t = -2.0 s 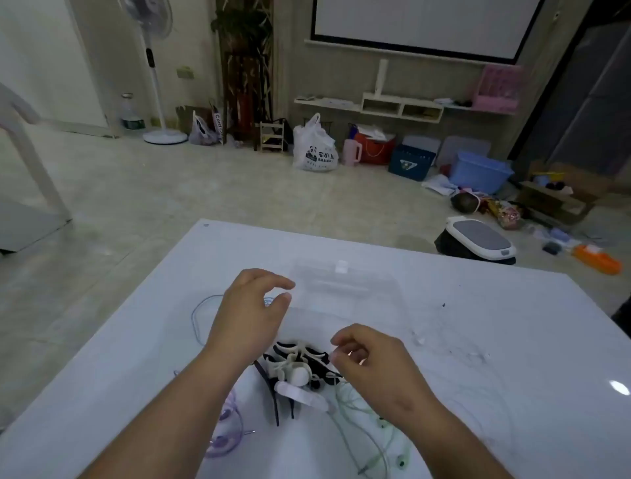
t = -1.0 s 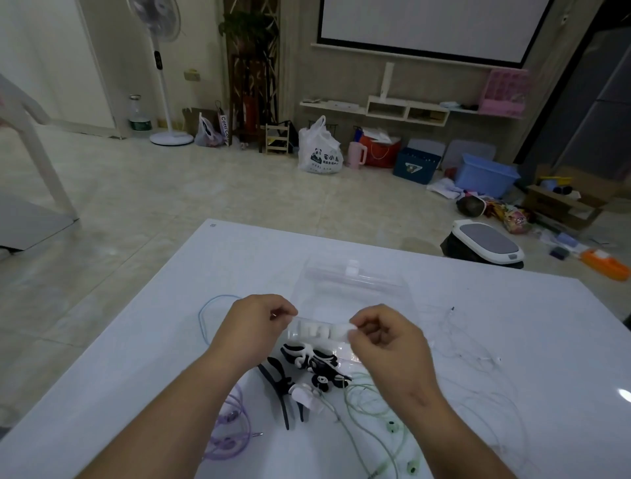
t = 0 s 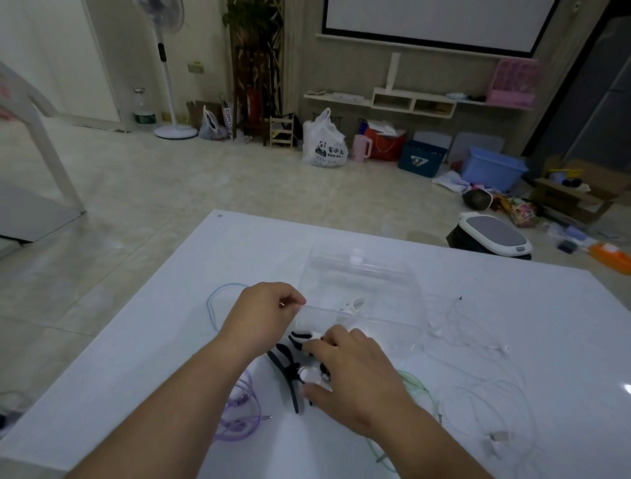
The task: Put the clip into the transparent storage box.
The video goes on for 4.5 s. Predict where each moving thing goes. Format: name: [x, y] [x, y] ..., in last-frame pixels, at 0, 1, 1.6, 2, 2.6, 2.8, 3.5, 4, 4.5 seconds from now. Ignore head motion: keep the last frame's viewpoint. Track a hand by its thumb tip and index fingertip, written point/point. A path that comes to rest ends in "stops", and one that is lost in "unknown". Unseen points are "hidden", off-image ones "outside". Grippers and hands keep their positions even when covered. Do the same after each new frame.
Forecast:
black and white clip pair: [314, 374] [327, 300] [328, 305] [328, 305] [328, 305] [328, 305] hidden hidden hidden
black clip: [289, 371] [289, 371] [289, 371] [285, 373] [355, 288] [331, 295] [333, 305] stops
black clip: [304, 339] [304, 339] [304, 339] [304, 339] [304, 339] [304, 339] [315, 345] [321, 331] [335, 276]
right hand: [300, 376]/[300, 338] [352, 296]/[344, 281] [286, 380]/[295, 338] [299, 376]/[291, 335] [356, 295]/[368, 266] [348, 294]/[367, 258] [326, 343]/[329, 338] [329, 353]/[336, 348] [360, 286]/[354, 277]

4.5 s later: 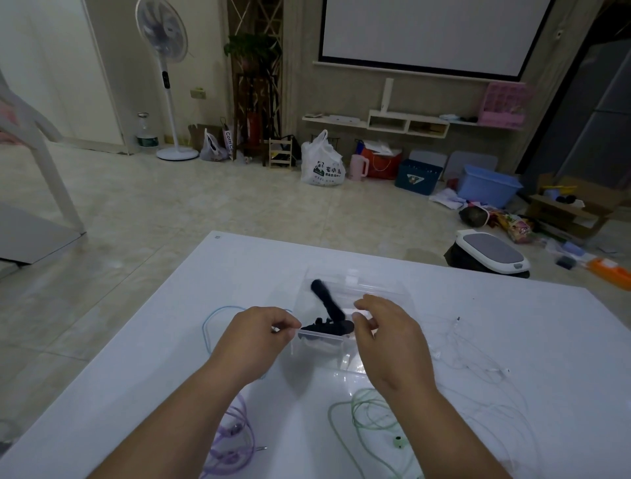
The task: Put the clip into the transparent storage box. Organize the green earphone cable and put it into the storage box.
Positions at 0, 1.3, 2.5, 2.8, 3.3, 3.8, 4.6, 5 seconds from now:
black clip: [328, 301] [357, 339] stops
green earphone cable: [370, 420] [385, 403] [383, 390] [383, 385] [385, 368] [378, 360] [391, 370] [381, 333]
left hand: [292, 326]/[301, 325] [373, 386]/[371, 376] [382, 357]/[385, 333] [379, 346]/[378, 357] [343, 329]/[345, 340] [356, 343]/[357, 357] [388, 390]/[377, 396] [367, 343]/[343, 351]
right hand: [355, 310]/[349, 300] [392, 353]/[395, 358] [408, 324]/[409, 333] [411, 310]/[413, 317] [435, 296]/[430, 303] [441, 293]/[438, 299] [444, 290]/[447, 297] [421, 315]/[429, 311]

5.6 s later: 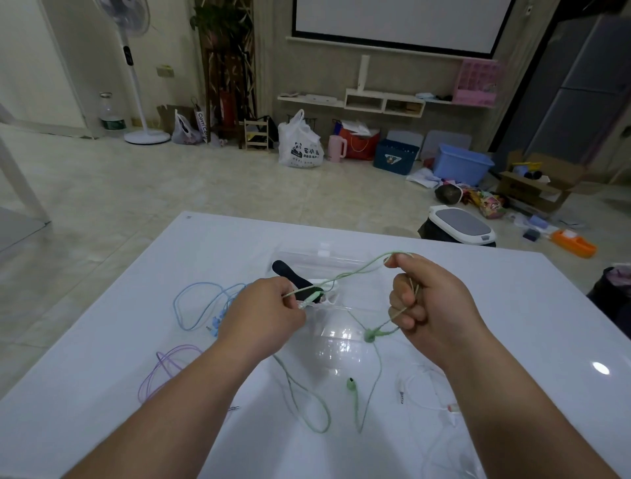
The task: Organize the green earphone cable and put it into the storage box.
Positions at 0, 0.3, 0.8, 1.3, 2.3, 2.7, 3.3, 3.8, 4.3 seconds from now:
green earphone cable: [340, 281] [339, 283] [335, 279] [332, 278] [336, 304] [322, 332] [320, 333] [325, 334] [330, 344]
left hand: [294, 309]/[289, 310] [307, 307]/[293, 310] [275, 294]/[274, 299] [276, 292]/[275, 297] [297, 252]/[304, 280] [300, 250]/[308, 273] [302, 260]/[303, 280] [299, 255]/[296, 282] [260, 307]/[272, 313]
right hand: [395, 258]/[386, 265] [382, 271]/[367, 278] [388, 272]/[382, 279] [388, 270]/[378, 275] [367, 302]/[353, 305] [347, 304]/[341, 275] [358, 276]/[349, 284] [344, 282]/[341, 293] [401, 270]/[391, 269]

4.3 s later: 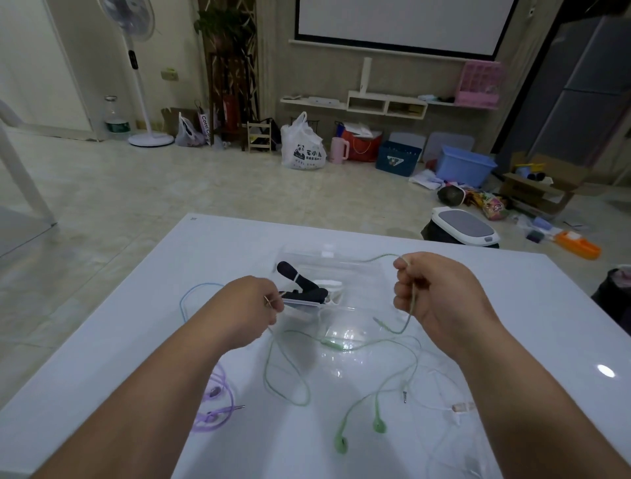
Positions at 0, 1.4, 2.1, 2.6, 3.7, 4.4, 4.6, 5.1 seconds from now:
green earphone cable: [335, 344] [340, 304] [336, 301] [333, 294] [326, 281] [339, 297] [347, 298] [336, 284]
left hand: [266, 307]/[278, 313] [253, 255]/[251, 240] [323, 293]/[318, 307] [249, 252]/[258, 256] [295, 264]/[299, 277] [303, 283]/[318, 273] [340, 297]/[342, 302] [302, 262]/[302, 276]
right hand: [406, 271]/[396, 269] [361, 316]/[362, 335] [349, 300]/[347, 322] [360, 311]/[361, 325] [352, 288]/[382, 314] [360, 287]/[358, 310] [353, 290]/[353, 312] [361, 288]/[369, 319]

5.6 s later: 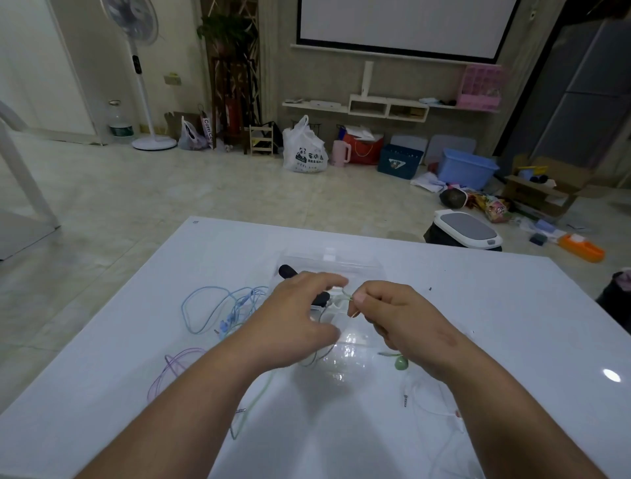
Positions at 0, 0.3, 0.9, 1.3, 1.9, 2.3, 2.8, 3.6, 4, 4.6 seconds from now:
green earphone cable: [345, 296] [343, 298] [341, 293] [342, 260] [329, 279] [329, 294] [321, 306] [314, 300] [308, 276] [306, 303]
left hand: [336, 325]/[352, 279] [337, 312]/[336, 326] [285, 301]/[287, 307] [293, 287]/[300, 289] [314, 282]/[315, 276] [313, 273]/[314, 268] [276, 250]/[281, 262] [246, 229]/[257, 271] [235, 223]/[273, 212] [251, 246]/[246, 260]
right hand: [355, 292]/[351, 317] [361, 283]/[355, 307] [402, 277]/[393, 295] [401, 267]/[393, 290] [361, 299]/[357, 320] [316, 317]/[321, 307] [355, 338]/[356, 336] [371, 315]/[361, 331] [354, 301]/[364, 336] [349, 316]/[359, 352]

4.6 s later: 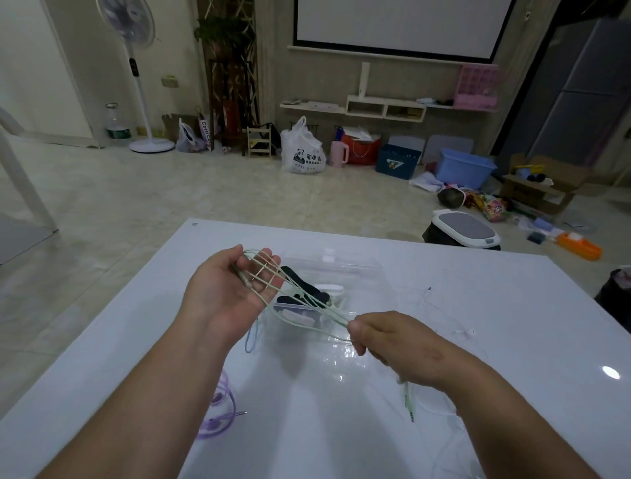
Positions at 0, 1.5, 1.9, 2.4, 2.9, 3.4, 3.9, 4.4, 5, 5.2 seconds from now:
green earphone cable: [306, 304] [306, 322] [321, 319] [331, 331] [346, 325] [342, 293] [352, 306] [338, 317] [316, 324] [311, 320]
left hand: [250, 248]/[246, 262] [241, 231]/[253, 261] [290, 258]/[288, 284] [327, 287]/[308, 313] [337, 293]/[347, 303] [310, 265]/[322, 270] [336, 281]/[343, 298] [329, 282]/[325, 296] [314, 272]/[304, 298] [313, 272]/[303, 296]
right hand: [349, 316]/[359, 353] [339, 324]/[340, 355] [361, 298]/[342, 304] [336, 291]/[335, 292] [358, 282]/[354, 298] [369, 284]/[375, 291] [376, 263]/[384, 302] [363, 290]/[345, 301] [323, 318]/[335, 349] [316, 327]/[327, 359]

